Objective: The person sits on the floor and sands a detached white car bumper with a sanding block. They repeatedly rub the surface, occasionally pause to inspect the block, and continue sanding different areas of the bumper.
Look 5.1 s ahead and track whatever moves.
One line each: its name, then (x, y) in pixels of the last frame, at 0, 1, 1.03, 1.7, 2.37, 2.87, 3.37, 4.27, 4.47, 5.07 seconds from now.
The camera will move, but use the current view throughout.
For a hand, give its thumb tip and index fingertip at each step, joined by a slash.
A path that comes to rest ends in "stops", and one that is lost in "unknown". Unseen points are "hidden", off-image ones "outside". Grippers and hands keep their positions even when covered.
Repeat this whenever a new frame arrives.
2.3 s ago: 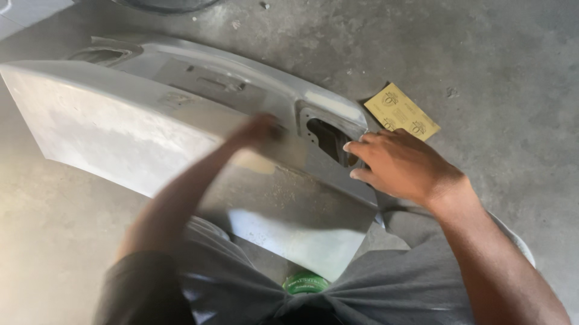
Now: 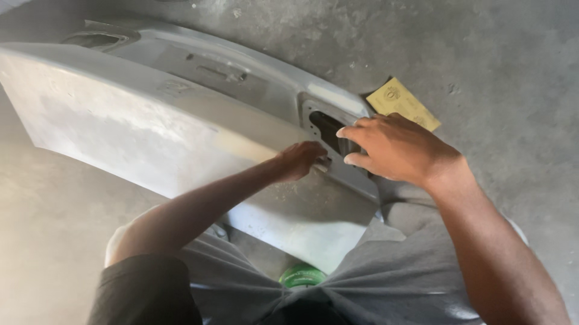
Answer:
small grey sanding block: (320, 162) (241, 127) (264, 138) (307, 164) (258, 134) (298, 148) (304, 150) (210, 115) (321, 163) (334, 173)
left hand: (309, 145)/(320, 147) (238, 129)/(246, 122) (260, 136)/(269, 129) (290, 157)/(297, 154) (255, 134)/(260, 132) (291, 145)/(295, 140) (291, 143)/(297, 134) (229, 116)/(229, 108) (313, 140)/(320, 142) (331, 166)/(333, 161)
right hand: (351, 159)/(345, 135) (366, 165)/(362, 142) (364, 165)/(359, 142) (358, 158)/(353, 134) (357, 159)/(351, 133) (349, 164)/(342, 139) (339, 165)/(332, 136) (367, 169)/(363, 144) (352, 163)/(346, 135) (350, 157)/(346, 128)

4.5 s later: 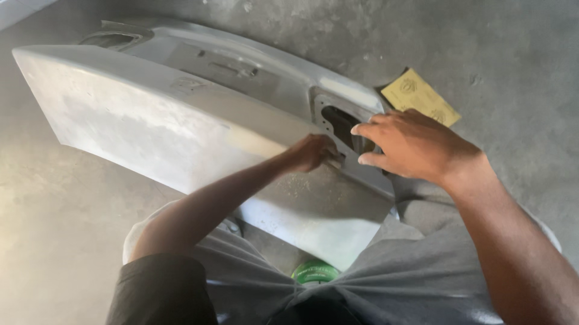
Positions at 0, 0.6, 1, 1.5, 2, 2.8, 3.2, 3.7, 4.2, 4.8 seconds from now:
small grey sanding block: (333, 158) (346, 168) (315, 108) (346, 91) (357, 92) (365, 95) (365, 96) (368, 97) (364, 96) (362, 96)
left hand: (324, 135)/(332, 137) (343, 161)/(345, 156) (312, 112)/(310, 103) (266, 138)/(239, 111) (289, 151)/(262, 131) (267, 137)/(264, 133) (253, 134)/(262, 130) (241, 135)/(264, 115) (244, 131)/(272, 110) (246, 130)/(270, 110)
right hand: (364, 158)/(359, 130) (363, 153)/(358, 123) (329, 124)/(335, 101) (352, 101)/(359, 87) (365, 99)/(372, 88) (376, 103)/(378, 88) (376, 104)/(377, 88) (377, 106)/(379, 88) (376, 106)/(376, 87) (375, 103)/(372, 86)

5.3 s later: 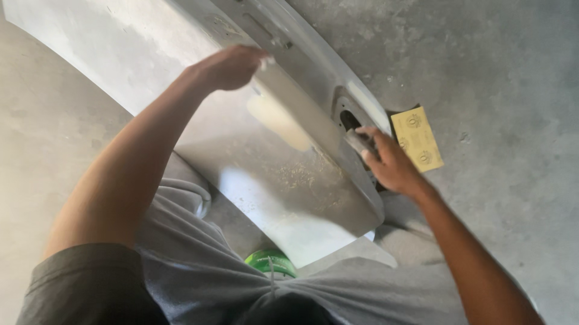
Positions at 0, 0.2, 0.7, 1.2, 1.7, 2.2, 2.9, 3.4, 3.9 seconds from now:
small grey sanding block: (361, 143) (360, 159) (327, 119) (340, 130) (349, 137) (331, 116) (325, 101) (321, 102) (322, 109)
left hand: (250, 65)/(270, 58) (252, 42)/(255, 29) (255, 49)/(259, 38) (257, 51)/(261, 36) (259, 53)/(263, 38) (263, 54)/(264, 39) (265, 56)/(267, 35) stops
right hand: (365, 154)/(360, 133) (362, 166)/(358, 146) (325, 127)/(320, 113) (333, 134)/(330, 124) (339, 140)/(341, 129) (327, 121)/(327, 108) (326, 114)/(328, 103) (317, 109)/(321, 97) (316, 111)/(319, 97)

